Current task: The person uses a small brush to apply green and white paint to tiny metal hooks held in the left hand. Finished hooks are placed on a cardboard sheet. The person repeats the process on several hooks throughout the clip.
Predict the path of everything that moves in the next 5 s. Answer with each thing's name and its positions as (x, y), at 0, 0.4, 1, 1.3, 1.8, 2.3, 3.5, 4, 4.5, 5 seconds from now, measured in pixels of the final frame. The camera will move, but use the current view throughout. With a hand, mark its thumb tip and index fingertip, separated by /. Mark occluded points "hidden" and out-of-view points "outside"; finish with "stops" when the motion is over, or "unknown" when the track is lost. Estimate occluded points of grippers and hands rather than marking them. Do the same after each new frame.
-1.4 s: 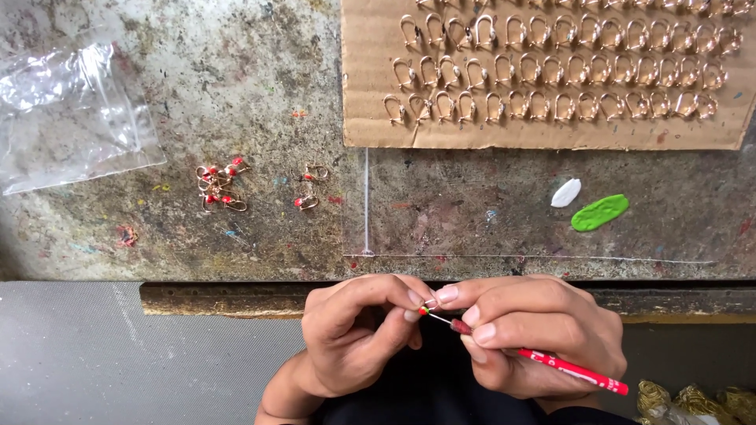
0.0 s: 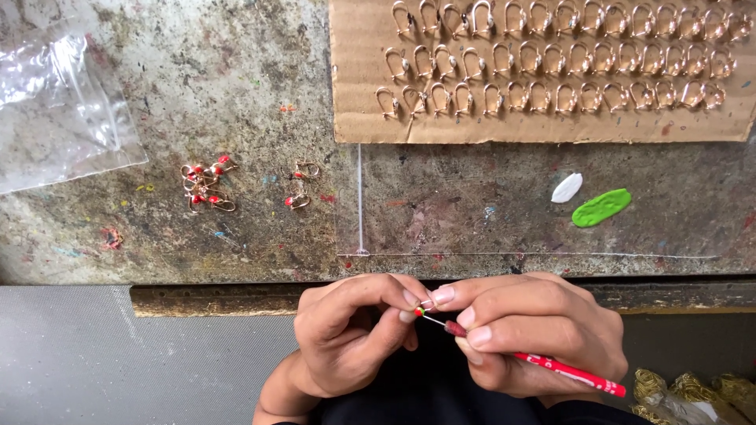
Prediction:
thin red-handled paint brush: (526, 357) (525, 357) (527, 354) (526, 357) (528, 354) (528, 356) (530, 377) (504, 362) (498, 357) (496, 357)
small gold hook with red bead: (423, 307) (422, 307) (423, 309) (423, 308) (423, 307) (423, 309) (416, 336) (415, 319) (415, 315) (413, 313)
left hand: (409, 304)/(409, 306) (409, 305)/(409, 305) (408, 306)/(410, 306) (408, 307)/(410, 307) (408, 305)/(411, 307) (409, 306)/(411, 307) (407, 332)/(408, 337) (404, 309)/(408, 311) (401, 303)/(409, 306) (399, 302)/(407, 304)
right hand: (468, 357)/(481, 338) (469, 357)/(481, 340) (472, 353)/(482, 337) (473, 363)/(481, 338) (471, 353)/(481, 338) (469, 352)/(481, 338) (474, 366)/(478, 359) (453, 335)/(459, 343) (449, 332)/(452, 336) (443, 335)/(454, 336)

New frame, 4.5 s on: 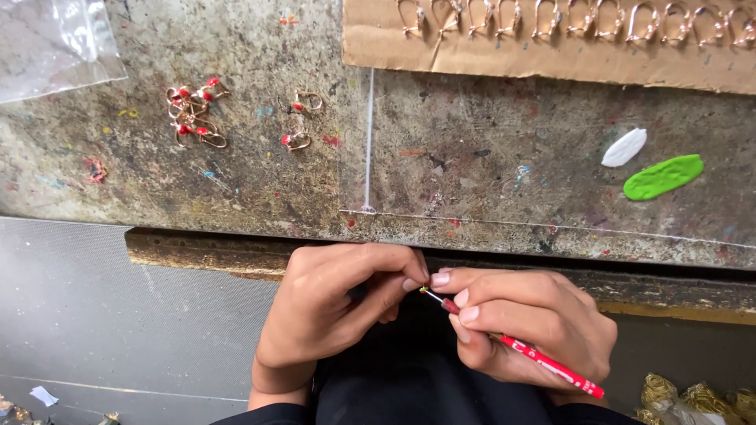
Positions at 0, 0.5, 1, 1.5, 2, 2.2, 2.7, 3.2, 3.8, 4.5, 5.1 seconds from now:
right hand: (460, 310)/(463, 315) (453, 313)/(465, 315) (454, 315)/(465, 313) (452, 316)/(465, 316) (454, 316)/(468, 315) (456, 314)/(468, 315) (456, 322)/(466, 315) (457, 326)/(467, 320) (457, 315)/(469, 316) stops

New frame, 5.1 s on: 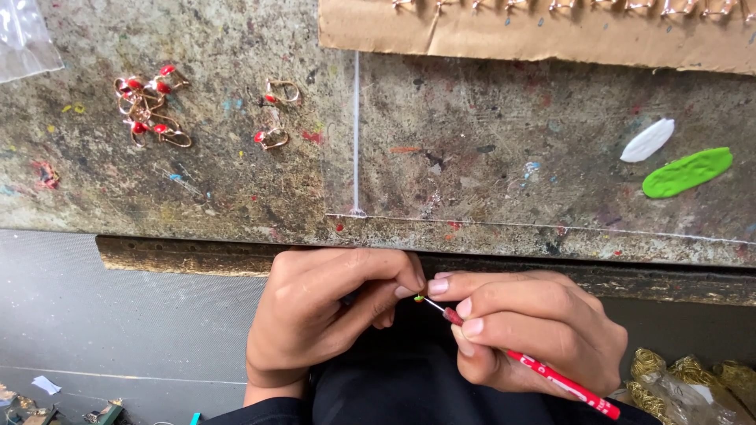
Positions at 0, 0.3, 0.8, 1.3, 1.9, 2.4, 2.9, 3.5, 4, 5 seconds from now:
thin red-handled paint brush: (522, 358) (530, 364) (659, 385) outside outside outside outside (629, 398) (575, 407) (535, 367)
small gold hook with red bead: (419, 297) (420, 299) (422, 326) (388, 313) (393, 280) (408, 296) (412, 302) (412, 299) (411, 302) (404, 299)
left hand: (400, 280)/(412, 284) (401, 280)/(411, 286) (411, 313)/(413, 312) (387, 301)/(375, 304) (384, 270)/(382, 265) (394, 283)/(394, 285) (398, 285)/(398, 288) (400, 285)/(394, 282) (400, 290)/(396, 282) (387, 287)/(393, 281)
right hand: (458, 326)/(472, 328) (465, 334)/(480, 331) (607, 351)/(612, 348) outside outside outside (752, 209)/outside (550, 370)/(553, 359) (488, 373)/(514, 365) (457, 343)/(475, 335)

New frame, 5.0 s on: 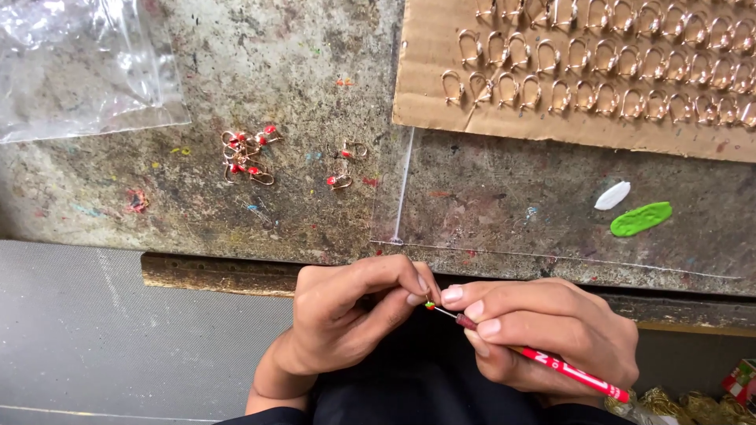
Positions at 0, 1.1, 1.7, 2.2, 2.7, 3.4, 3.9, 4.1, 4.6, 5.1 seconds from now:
thin red-handled paint brush: (530, 353) (528, 357) (624, 376) outside (737, 296) (535, 360) (528, 353) stops
small gold hook with red bead: (429, 303) (429, 305) (432, 307) (435, 310) (433, 295) (438, 286) stops
left hand: (416, 293)/(419, 289) (415, 294)/(420, 288) (417, 295)/(419, 297) (432, 302)/(422, 310) (432, 293)/(417, 299) (439, 290)/(417, 295) stops
right hand: (469, 339)/(485, 330) (466, 336)/(486, 335) (561, 325)/(581, 335) (690, 260)/(703, 261) (676, 242)/(676, 246) (475, 329)/(498, 329) (469, 320)/(492, 324) (468, 321)/(491, 325) (471, 324)/(493, 324) (474, 327)/(496, 326)

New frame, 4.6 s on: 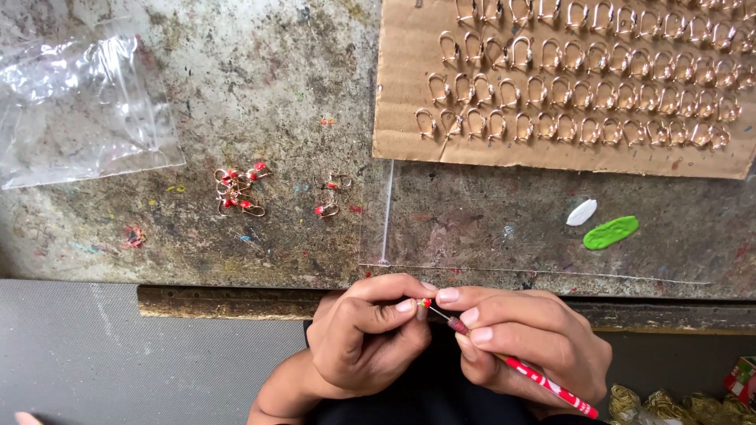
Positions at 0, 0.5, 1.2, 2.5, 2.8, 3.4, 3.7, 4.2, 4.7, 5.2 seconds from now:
thin red-handled paint brush: (514, 362) (514, 363) (632, 369) (524, 379) (518, 371) (515, 370) stops
small gold hook with red bead: (424, 302) (424, 304) (435, 312) (425, 319) stops
left hand: (429, 306)/(402, 315) (427, 308)/(405, 313) (416, 313)/(421, 310) (409, 310)/(412, 316) (407, 309)/(410, 313) stops
right hand: (458, 337)/(477, 336) (461, 339)/(481, 338) (569, 335)/(584, 335) (464, 354)/(485, 355) (458, 354)/(475, 348) stops

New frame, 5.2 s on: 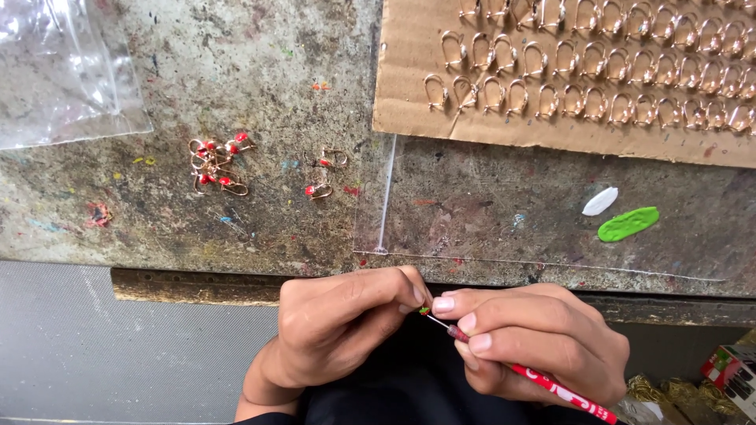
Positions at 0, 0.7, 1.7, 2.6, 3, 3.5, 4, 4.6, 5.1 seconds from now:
thin red-handled paint brush: (521, 369) (519, 369) (519, 371) outside (602, 407) (630, 423) (648, 424) (647, 419) (633, 407)
small gold hook with red bead: (424, 309) (422, 309) (422, 311) (433, 316) (575, 185) outside outside outside outside
left hand: (404, 305)/(410, 302) (404, 302)/(411, 302) (404, 303)/(408, 302) (410, 312)/(419, 326) (533, 310)/(558, 323) outside outside outside unknown
right hand: (455, 349)/(479, 345) (457, 350)/(475, 344) (458, 356)/(475, 348) (543, 403)/(565, 399) (558, 372)/(569, 370) (589, 386)/(592, 387) (610, 390)/(616, 391) (611, 387)/(614, 387) (583, 370)/(607, 378)

